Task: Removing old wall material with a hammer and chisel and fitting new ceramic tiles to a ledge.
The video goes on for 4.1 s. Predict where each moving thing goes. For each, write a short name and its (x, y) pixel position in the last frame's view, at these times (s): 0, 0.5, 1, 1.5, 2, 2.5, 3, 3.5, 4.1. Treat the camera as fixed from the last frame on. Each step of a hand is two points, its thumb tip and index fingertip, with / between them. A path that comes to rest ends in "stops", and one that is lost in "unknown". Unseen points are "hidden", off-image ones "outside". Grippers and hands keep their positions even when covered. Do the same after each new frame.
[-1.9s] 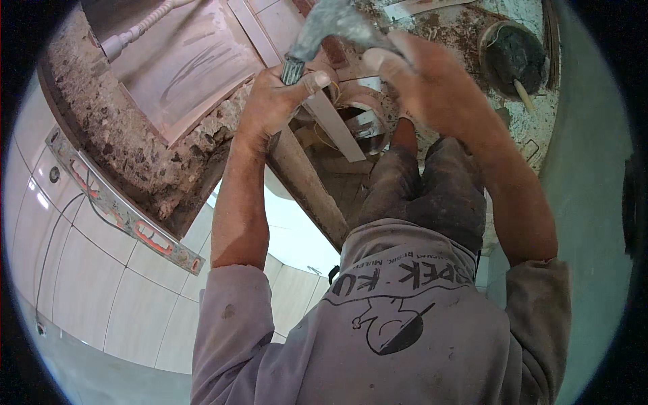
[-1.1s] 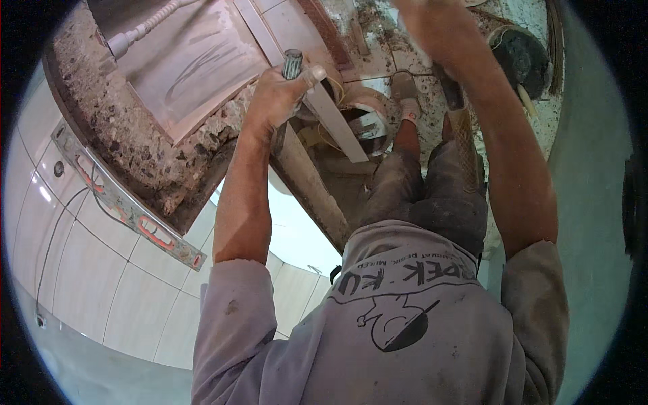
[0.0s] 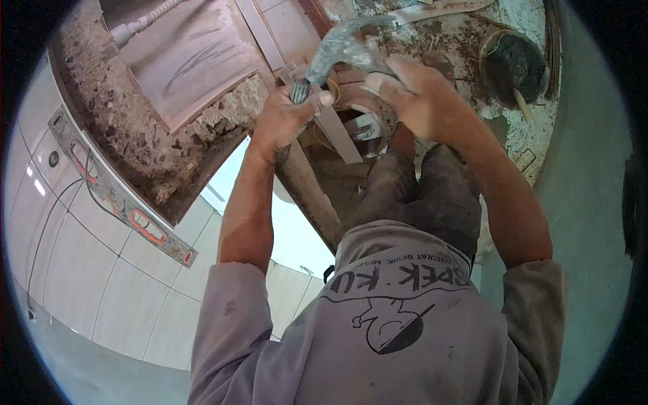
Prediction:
claw hammer with wooden handle: (420, 91) (462, 111) (453, 110) (428, 79) (442, 108) (454, 115) (419, 94) (455, 109) (453, 107)
steel chisel with ribbed handle: (290, 122) (288, 110) (289, 101) (286, 108) (291, 121) (292, 121) (294, 119) (298, 132) (266, 72)
left hand: (336, 99)/(323, 102) (331, 91)/(315, 100) (331, 82)/(315, 92) (325, 80)/(314, 88) (336, 101)/(320, 109) (334, 100)/(324, 102) (335, 101)/(324, 105) (338, 110)/(320, 117) (290, 30)/(285, 55)
right hand: (385, 66)/(388, 68) (413, 72)/(421, 49) (404, 39)/(420, 20) (374, 46)/(369, 35) (374, 82)/(390, 57) (394, 62)/(402, 52) (369, 80)/(364, 62) (387, 76)/(390, 57) (412, 50)/(415, 41)

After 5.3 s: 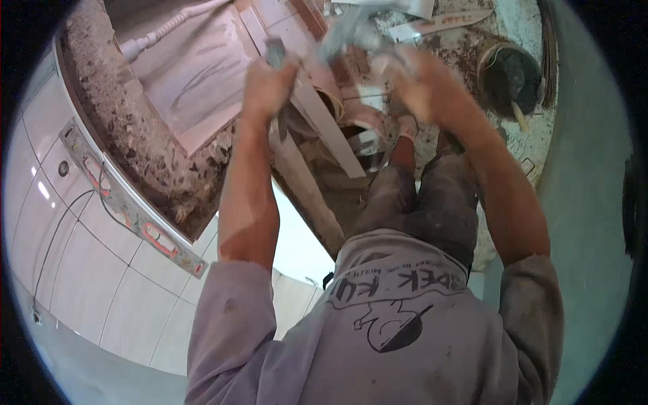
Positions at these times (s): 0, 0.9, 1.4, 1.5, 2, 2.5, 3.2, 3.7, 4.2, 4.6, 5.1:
claw hammer with wooden handle: (425, 96) (446, 75) (398, 41) (405, 44) (416, 90) (418, 98) (408, 76) (374, 56) (413, 87) (391, 75) (436, 100)
steel chisel with ribbed handle: (277, 87) (279, 65) (283, 72) (285, 79) (265, 96) (258, 93) (258, 93) (262, 100) (265, 96) (268, 104) (278, 112)
left hand: (305, 52)/(292, 72) (316, 32)/(296, 56) (323, 44)/(303, 66) (321, 49)/(305, 67) (293, 59)/(284, 83) (286, 53)/(276, 74) (287, 55)/(274, 79) (296, 61)/(283, 80) (302, 62)/(287, 80) (304, 70)/(291, 84) (316, 83)/(302, 97)
right hand: (380, 66)/(389, 60) outside (342, 26)/(358, 25) (350, 22)/(368, 25) (364, 49)/(375, 45) (367, 56)/(378, 53) outside/(307, 0) (300, 11)/outside (345, 4)/(349, 10) (348, 49)/(360, 28) (356, 41)/(362, 19)

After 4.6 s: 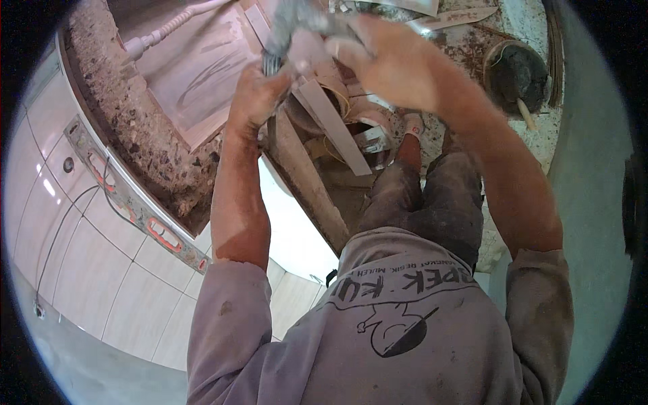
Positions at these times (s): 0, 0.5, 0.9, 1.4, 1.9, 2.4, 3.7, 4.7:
claw hammer with wooden handle: (395, 69) (440, 94) (437, 107) (423, 107) (421, 116) (430, 95) (438, 141) (463, 186)
steel chisel with ribbed handle: (271, 99) (281, 107) (285, 113) (292, 125) (300, 128) (298, 139) (307, 157) (315, 167)
left hand: (308, 65)/(294, 79) (320, 78)/(306, 93) (320, 85)/(306, 101) (331, 98)/(320, 106) (341, 109)/(331, 109) (330, 106)/(323, 110) (341, 132)/(334, 136) (346, 141)/(338, 156)
right hand: (351, 43)/(362, 23) (359, 35)/(364, 13) (364, 42)/(381, 20) (378, 79)/(381, 56) (376, 88)/(383, 62) (378, 78)/(390, 71) (391, 119)/(393, 100) (421, 150)/(434, 140)

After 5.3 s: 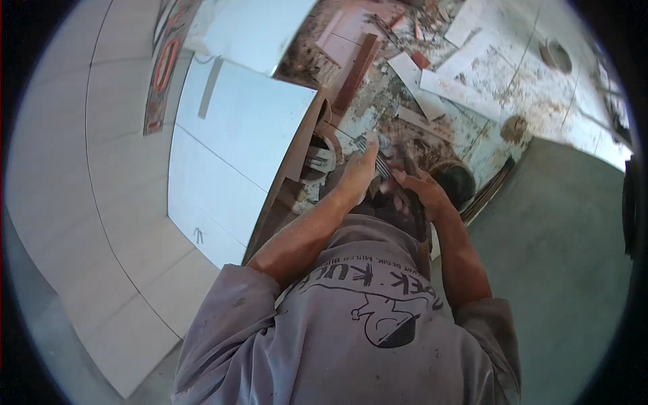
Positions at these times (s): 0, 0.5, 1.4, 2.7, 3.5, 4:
claw hammer with wooden handle: (417, 192) (433, 227) (432, 271) (495, 134) (371, 165) (350, 182)
steel chisel with ribbed handle: (377, 164) (420, 209) (424, 255) (472, 104) (362, 150) (342, 167)
left hand: (370, 134)/(392, 152) (281, 189)/(290, 184) (268, 180)/(276, 170) (315, 89)/(326, 95) (366, 134)/(377, 144) (339, 138)/(355, 145)
right hand: (401, 177)/(393, 172) (425, 209)/(426, 214) (422, 249)/(422, 257) (475, 109)/(477, 113) (369, 171)/(379, 139) (359, 195)/(341, 175)

